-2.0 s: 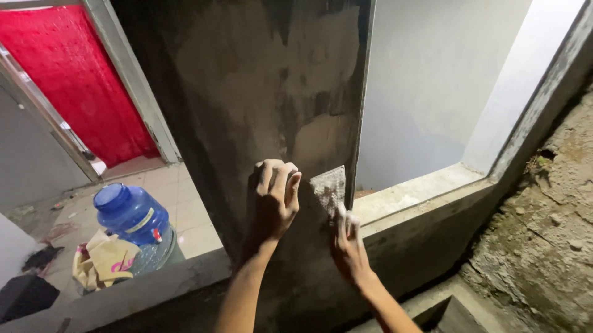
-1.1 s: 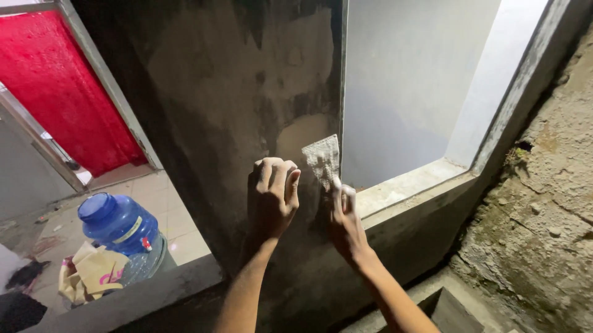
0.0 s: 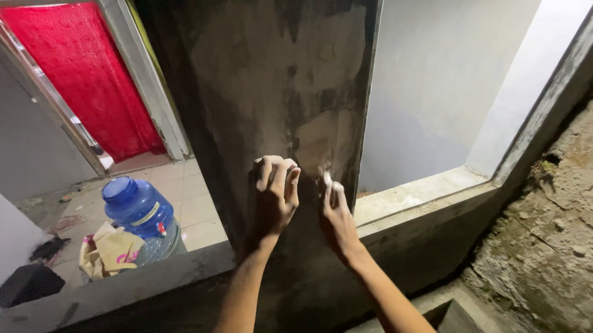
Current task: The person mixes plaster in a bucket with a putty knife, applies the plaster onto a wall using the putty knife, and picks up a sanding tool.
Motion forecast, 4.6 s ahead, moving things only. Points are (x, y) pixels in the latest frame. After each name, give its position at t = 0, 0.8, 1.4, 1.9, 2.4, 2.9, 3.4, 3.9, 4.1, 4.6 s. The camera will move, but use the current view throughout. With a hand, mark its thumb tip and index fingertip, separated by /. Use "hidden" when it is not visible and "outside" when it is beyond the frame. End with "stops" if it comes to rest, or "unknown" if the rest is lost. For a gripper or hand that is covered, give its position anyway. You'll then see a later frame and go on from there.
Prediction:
plaster-covered putty knife: (325, 174) (344, 163) (329, 138) (339, 215) (352, 161) (351, 161) (327, 210) (347, 139) (346, 187) (352, 139)
left hand: (298, 165)/(294, 164) (324, 157)/(320, 156) (312, 160)/(308, 152) (314, 173)/(308, 170) (335, 155)/(328, 152) (308, 159)/(302, 156) (295, 167)/(288, 164) (311, 157)/(305, 155) (320, 171)/(315, 169) (322, 161)/(316, 159)
right hand: (332, 204)/(329, 178) (350, 197)/(346, 168) (339, 188)/(341, 159) (350, 244)/(348, 215) (358, 198)/(357, 168) (358, 204)/(362, 172) (339, 242)/(335, 214) (350, 182)/(354, 148) (354, 220)/(350, 191) (347, 177)/(351, 153)

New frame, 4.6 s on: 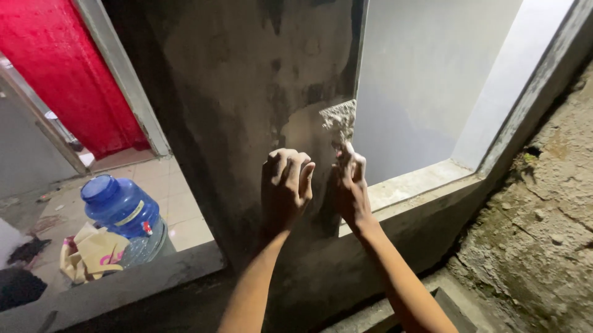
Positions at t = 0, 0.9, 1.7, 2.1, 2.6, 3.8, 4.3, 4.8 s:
plaster-covered putty knife: (343, 137) (344, 148) (312, 152) (320, 213) (328, 170) (334, 200) (347, 167) (348, 215)
left hand: (312, 162)/(306, 159) (305, 163)/(300, 161) (273, 168)/(269, 165) (267, 179)/(264, 177) (284, 170)/(280, 168) (289, 171)/(284, 170) (304, 165)/(300, 164) (295, 196)/(291, 197)
right hand: (339, 176)/(343, 151) (348, 192)/(347, 154) (320, 191)/(320, 167) (333, 242)/(326, 214) (339, 202)/(333, 171) (349, 235)/(346, 208) (357, 205)/(355, 171) (353, 249)/(357, 220)

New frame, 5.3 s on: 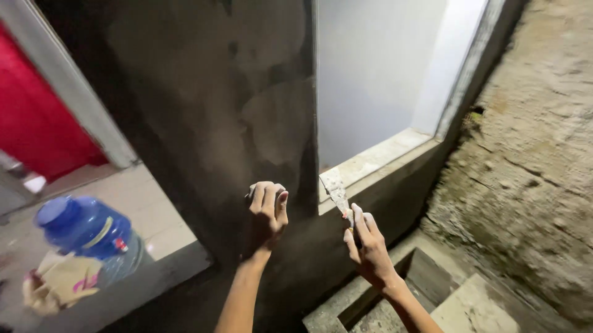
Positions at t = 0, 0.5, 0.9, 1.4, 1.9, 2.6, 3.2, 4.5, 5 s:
plaster-covered putty knife: (340, 199) (423, 268) outside outside outside outside outside stops
left hand: (286, 190)/(282, 190) (359, 236)/(357, 231) outside outside outside outside outside outside outside
right hand: (349, 230)/(352, 203) (416, 312)/(433, 289) outside outside outside outside outside outside outside

